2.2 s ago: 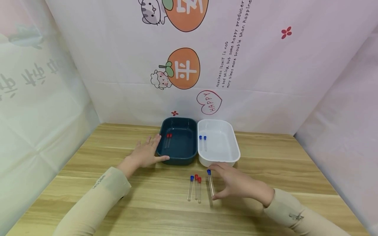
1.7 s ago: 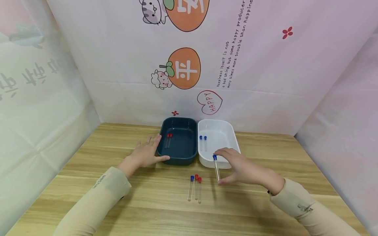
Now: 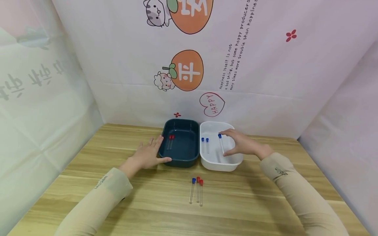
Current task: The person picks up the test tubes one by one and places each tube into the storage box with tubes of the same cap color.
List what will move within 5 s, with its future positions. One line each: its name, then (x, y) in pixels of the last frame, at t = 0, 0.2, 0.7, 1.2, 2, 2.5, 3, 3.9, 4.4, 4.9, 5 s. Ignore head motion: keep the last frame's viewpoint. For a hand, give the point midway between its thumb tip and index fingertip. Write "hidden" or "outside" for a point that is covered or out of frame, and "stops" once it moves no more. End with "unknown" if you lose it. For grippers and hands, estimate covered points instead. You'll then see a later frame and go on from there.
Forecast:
blue-capped test tube: (221, 145) (223, 142) (219, 140) (215, 141) (212, 145) stops
right hand: (225, 144) (225, 142) (222, 140) (218, 141) (215, 145) (216, 146) (215, 146) (218, 139) (219, 137) (221, 141) (221, 143)

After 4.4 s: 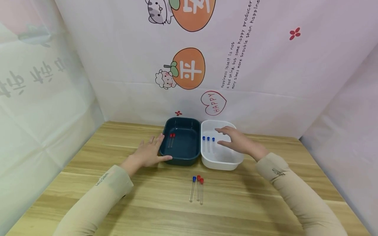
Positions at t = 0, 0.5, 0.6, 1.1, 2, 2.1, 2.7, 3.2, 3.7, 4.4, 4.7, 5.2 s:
right hand: (220, 137) (222, 140) (223, 142) (221, 154) (210, 177) (210, 180) (208, 185) (204, 188) (204, 189) (206, 189) (207, 189) (210, 185)

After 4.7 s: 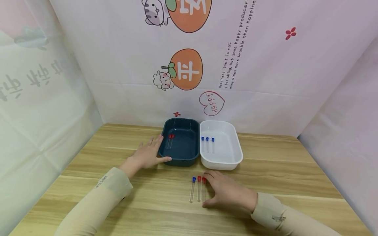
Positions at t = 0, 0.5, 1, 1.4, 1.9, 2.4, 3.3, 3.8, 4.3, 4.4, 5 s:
red-capped test tube: (204, 191) (205, 188) (208, 178) (205, 171) (192, 160) (188, 152) (180, 145) (177, 144) stops
right hand: (206, 189) (209, 185) (212, 176) (208, 169) (195, 159) (190, 151) (183, 144) (179, 144) stops

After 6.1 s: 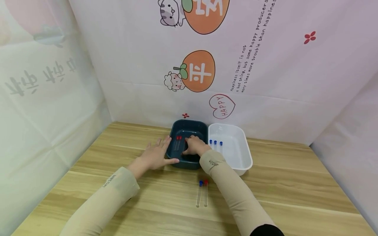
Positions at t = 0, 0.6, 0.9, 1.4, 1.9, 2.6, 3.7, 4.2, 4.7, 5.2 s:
right hand: (187, 146) (188, 145) (189, 141) (191, 141) (191, 139) (195, 142) (215, 176) (213, 187) (210, 190) (209, 191)

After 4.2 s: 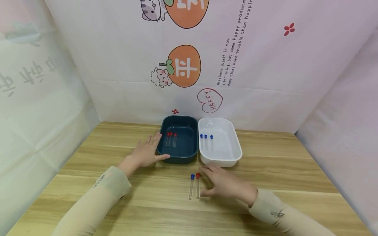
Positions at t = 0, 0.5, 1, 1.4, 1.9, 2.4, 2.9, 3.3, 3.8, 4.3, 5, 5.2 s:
red-capped test tube: (198, 186) (198, 186) (197, 186) (197, 186) (198, 183) (196, 174) (192, 162) (186, 157) (181, 150) (179, 144) (176, 141) (176, 142)
right hand: (203, 180) (200, 184) (200, 184) (200, 184) (200, 181) (198, 173) (194, 161) (188, 156) (183, 149) (181, 143) stops

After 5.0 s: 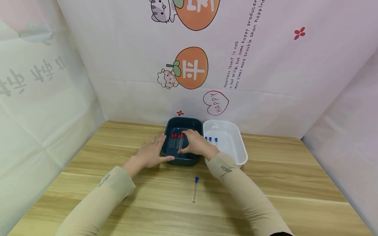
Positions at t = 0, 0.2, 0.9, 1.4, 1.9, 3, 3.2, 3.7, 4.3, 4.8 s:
right hand: (183, 142) (185, 142) (184, 140) (184, 142) (184, 142) (184, 141) (184, 140) (185, 137) (191, 139) (201, 149)

